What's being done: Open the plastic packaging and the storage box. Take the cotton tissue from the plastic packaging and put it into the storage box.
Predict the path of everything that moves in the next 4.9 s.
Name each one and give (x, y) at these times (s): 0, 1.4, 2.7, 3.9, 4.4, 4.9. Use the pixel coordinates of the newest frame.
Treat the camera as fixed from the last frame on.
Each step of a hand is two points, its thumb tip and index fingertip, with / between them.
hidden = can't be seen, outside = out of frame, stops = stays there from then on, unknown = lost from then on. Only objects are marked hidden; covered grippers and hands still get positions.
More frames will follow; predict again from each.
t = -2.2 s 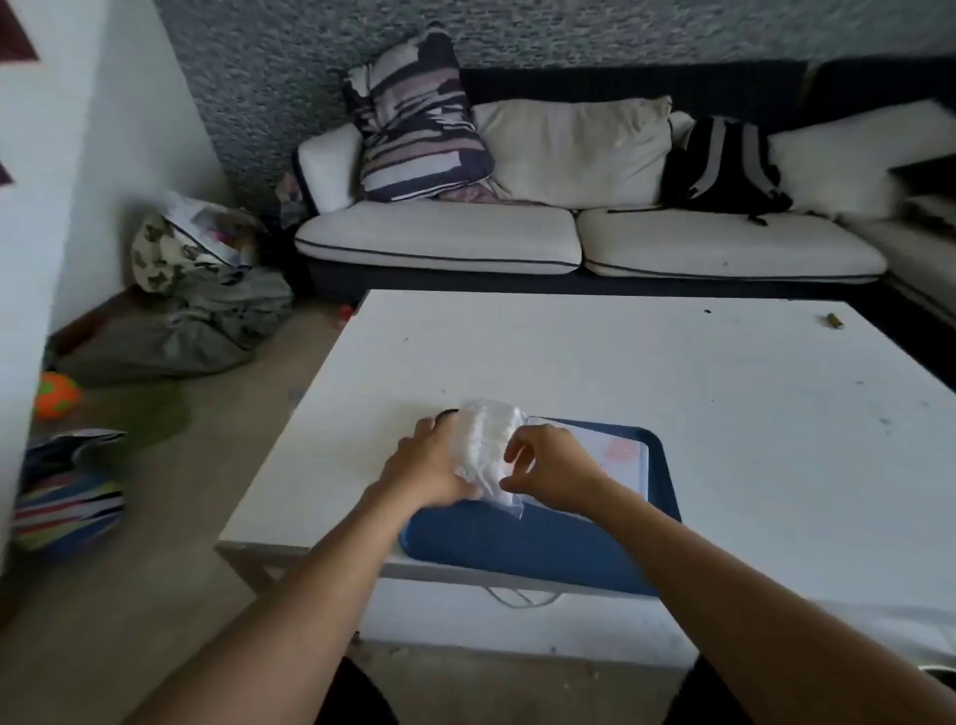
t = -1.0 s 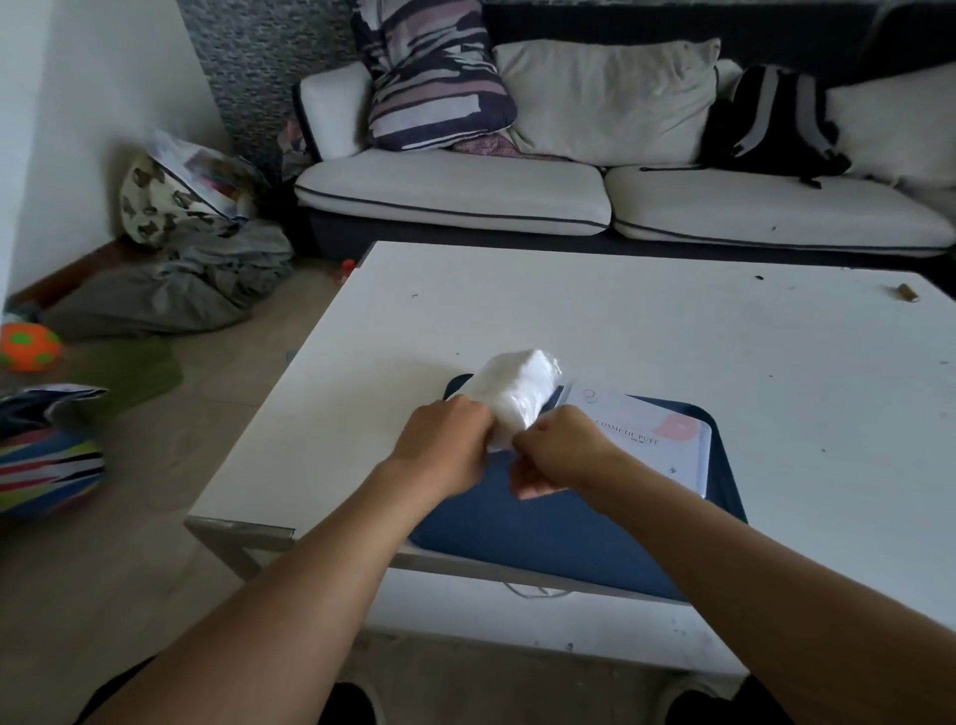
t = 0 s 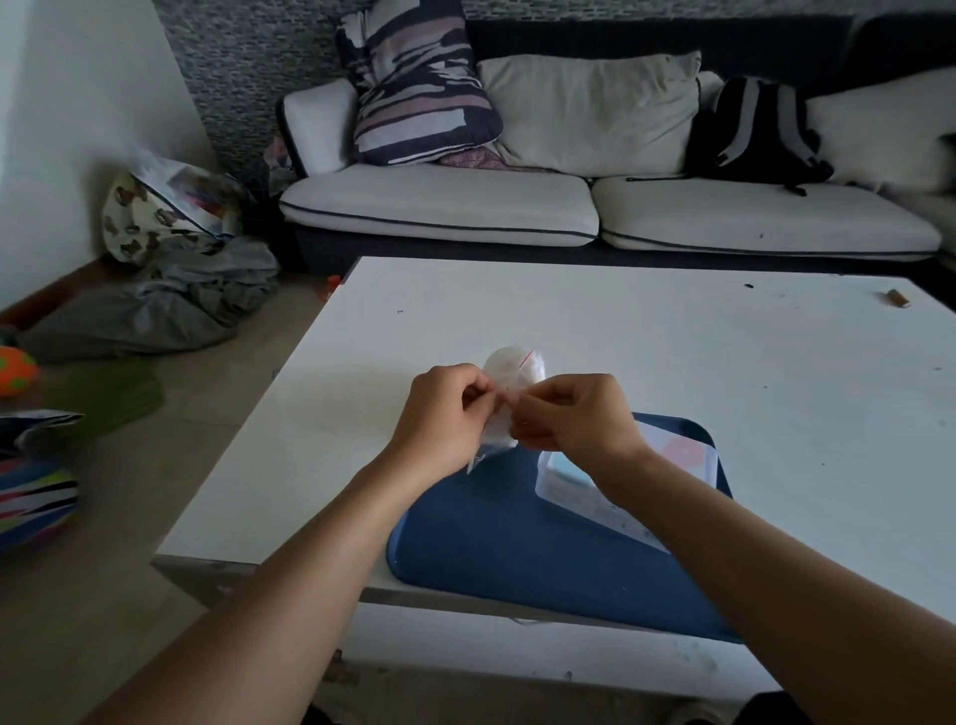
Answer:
clear plastic bag of cotton pads: (506, 392) (510, 388) (497, 432) (486, 430) (486, 430) (492, 446)
translucent lidded storage box: (627, 481) (627, 481) (627, 481) (653, 490) (651, 497) (637, 488)
left hand: (492, 390)/(496, 398) (503, 401)/(502, 399) (494, 462)/(493, 405) (597, 538)/(558, 390) (589, 541)/(575, 461) (459, 480)/(471, 424)
right hand: (510, 396)/(518, 415) (516, 401)/(514, 419) (509, 455)/(519, 415) (664, 370)/(708, 329) (603, 502)/(607, 418) (517, 494)/(517, 476)

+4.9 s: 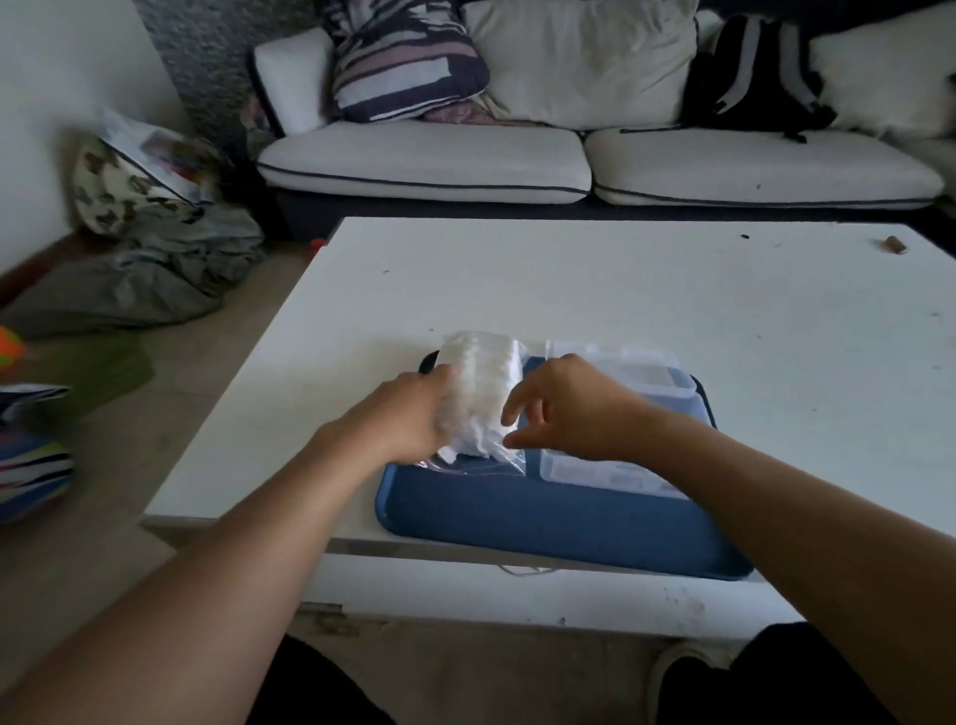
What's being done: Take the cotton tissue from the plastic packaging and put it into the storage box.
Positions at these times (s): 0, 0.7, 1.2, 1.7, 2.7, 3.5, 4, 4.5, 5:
translucent lidded storage box: (621, 433) (621, 433) (621, 433) (621, 433) (621, 433) (621, 433) (640, 436) (637, 435) (628, 431)
stack of white cotton pads: hidden hidden (474, 386) (515, 351) (524, 334) (605, 350) (703, 411) (694, 429) (682, 417)
left hand: (446, 433)/(457, 378) (462, 342)/(463, 373) (456, 344)/(473, 356) (446, 422)/(455, 380) (466, 291)/(528, 335) (538, 283)/(577, 339) (623, 464)/(586, 453) (612, 467)/(580, 477) (574, 451)/(592, 403)
right hand: (503, 442)/(503, 426) (492, 403)/(479, 360) (482, 409)/(470, 373) (511, 384)/(513, 338) (499, 332)/(525, 329) (569, 340)/(563, 360) (662, 398)/(710, 395) (648, 407)/(710, 382) (616, 404)/(636, 422)

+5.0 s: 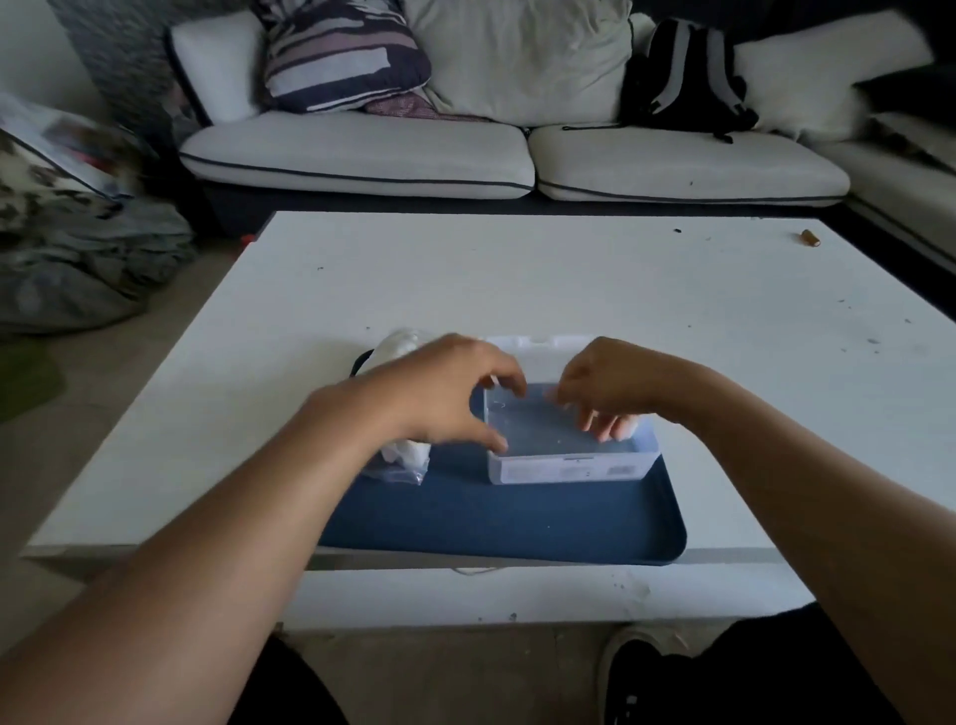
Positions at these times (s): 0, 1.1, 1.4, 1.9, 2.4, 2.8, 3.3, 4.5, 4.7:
clear plastic bag of cotton pads: (397, 404) (398, 377) (393, 386) (413, 409) (412, 425) stops
stack of white cotton pads: hidden hidden (424, 390) (439, 369) (456, 332) (454, 334) (457, 322) (458, 331) (462, 331)
left hand: (503, 447)/(522, 397) (385, 341)/(359, 377) (401, 372)/(392, 354) (399, 416)/(399, 370) (462, 316)/(486, 333) (464, 367)/(472, 335) (451, 358)/(470, 327) (444, 323)/(471, 331) (448, 325)/(477, 335)
right hand: (548, 398)/(568, 415) (450, 395)/(438, 344) (454, 387)/(442, 372) (438, 361)/(444, 340) (469, 315)/(460, 327) (475, 318)/(472, 309) (490, 306)/(483, 307) (491, 307)/(498, 306) (488, 311)/(498, 312)

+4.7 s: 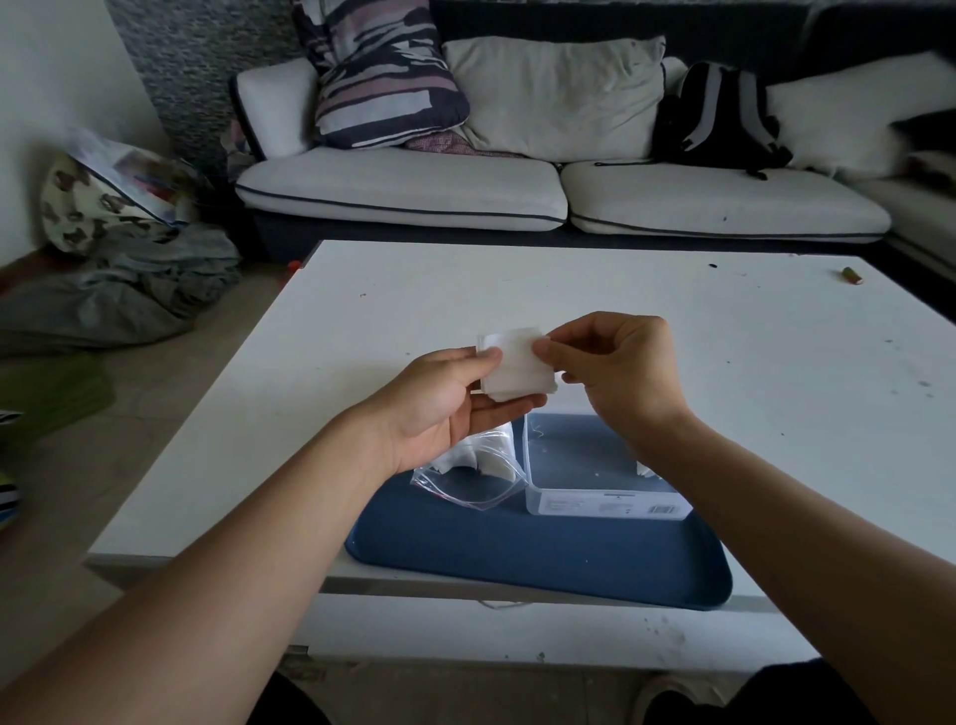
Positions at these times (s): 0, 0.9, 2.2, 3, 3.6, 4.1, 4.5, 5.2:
clear plastic bag of cotton pads: (472, 454) (472, 454) (472, 454) (488, 437) (440, 406) (428, 423) (436, 432) (464, 468)
stack of white cotton pads: (515, 363) (532, 369) (647, 451) (643, 448) stops
stack of white cotton pads: hidden hidden hidden hidden hidden (457, 419) (513, 373) (526, 369)
left hand: (499, 356)/(524, 366) (530, 366)/(554, 363) (581, 496)/(567, 475) (484, 491)/(467, 416) (425, 381)/(410, 395) (415, 384)/(406, 395) (466, 404)/(454, 376) (504, 361)/(532, 360)
right hand: (538, 344)/(548, 345) (537, 329)/(546, 331) (650, 432)/(667, 423) (527, 457)/(525, 457) (458, 421)/(453, 376) (448, 438)/(443, 414) (507, 384)/(495, 365) (528, 350)/(527, 342)

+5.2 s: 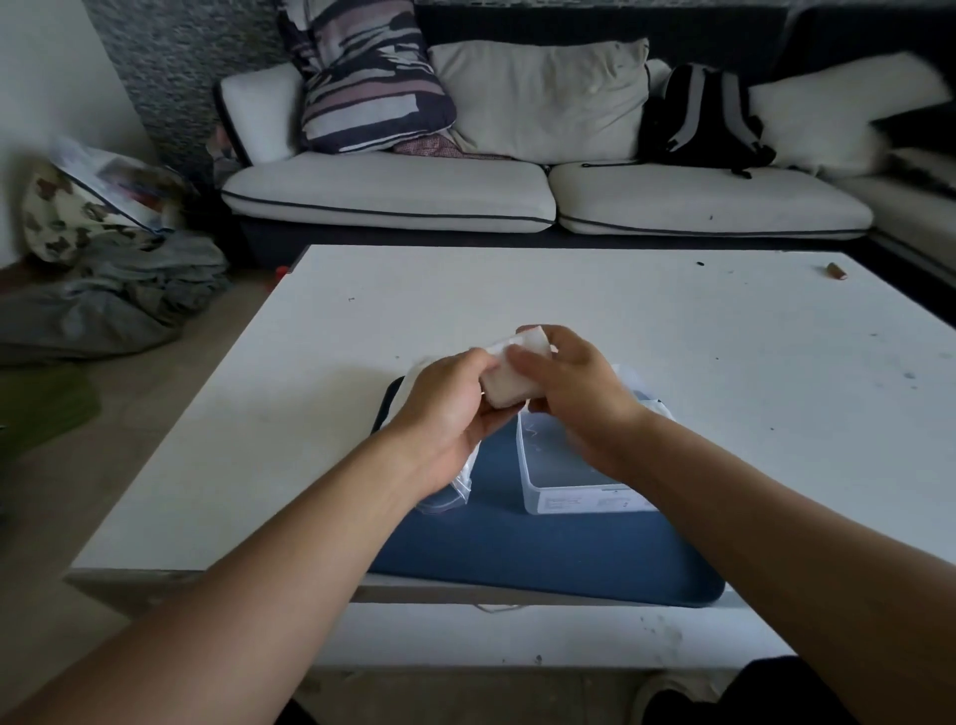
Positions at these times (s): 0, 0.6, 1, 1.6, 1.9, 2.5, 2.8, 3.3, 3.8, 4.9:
stack of white cotton pads: (514, 369) (497, 363) (490, 358) (517, 358) (523, 356) (589, 352) (618, 408) (633, 440) (632, 446) (604, 436)
left hand: (492, 361)/(520, 360) (479, 359)/(504, 354) (473, 358)/(498, 350) (480, 341)/(515, 350) (506, 373)/(524, 351) (540, 337)/(537, 345) (573, 433)/(561, 418) (575, 497)/(550, 495) (574, 496)/(556, 492) (559, 461)/(549, 443)
right hand: (515, 350)/(515, 342) (527, 339)/(533, 323) (569, 286)/(565, 289) (545, 334)/(542, 334) (531, 299)/(568, 293) (558, 344)/(562, 359) (587, 400)/(621, 413) (615, 419)/(644, 413) (614, 404)/(621, 403) (592, 416)/(607, 420)

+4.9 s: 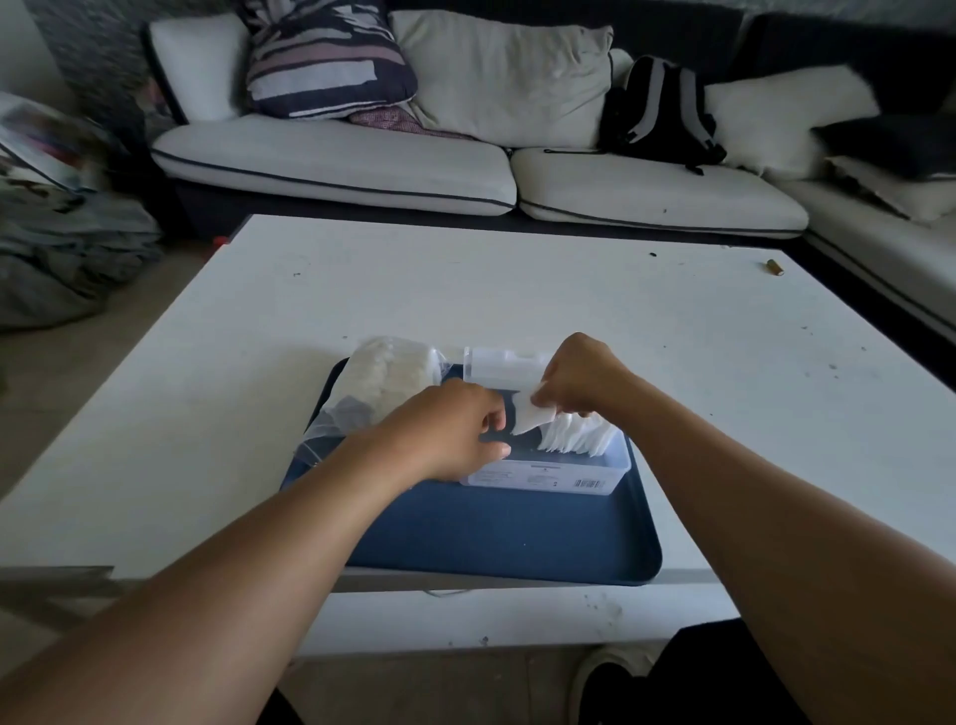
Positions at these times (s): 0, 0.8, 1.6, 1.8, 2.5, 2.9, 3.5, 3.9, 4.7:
clear plastic bag of cotton pads: (376, 389) (376, 389) (374, 394) (372, 386) (393, 399) (379, 411) (387, 441) stops
stack of white cotton pads: hidden hidden hidden hidden (407, 416) (457, 357) (459, 340) (460, 330) (478, 330)
left hand: (506, 445)/(498, 427) (509, 463)/(500, 443) (335, 386)/(324, 416) (355, 334)/(351, 369) (374, 415)/(371, 372) (417, 426)/(398, 333) (447, 325)/(455, 350) (403, 306)/(430, 330) (442, 328)/(469, 337)
right hand: (542, 400)/(557, 404) (537, 367)/(555, 378) (394, 448)/(385, 436) (419, 399)/(400, 355) (414, 428)/(412, 409) (453, 360)/(450, 329) (456, 352)/(472, 302) (471, 339)/(479, 300) (481, 320)/(484, 308)

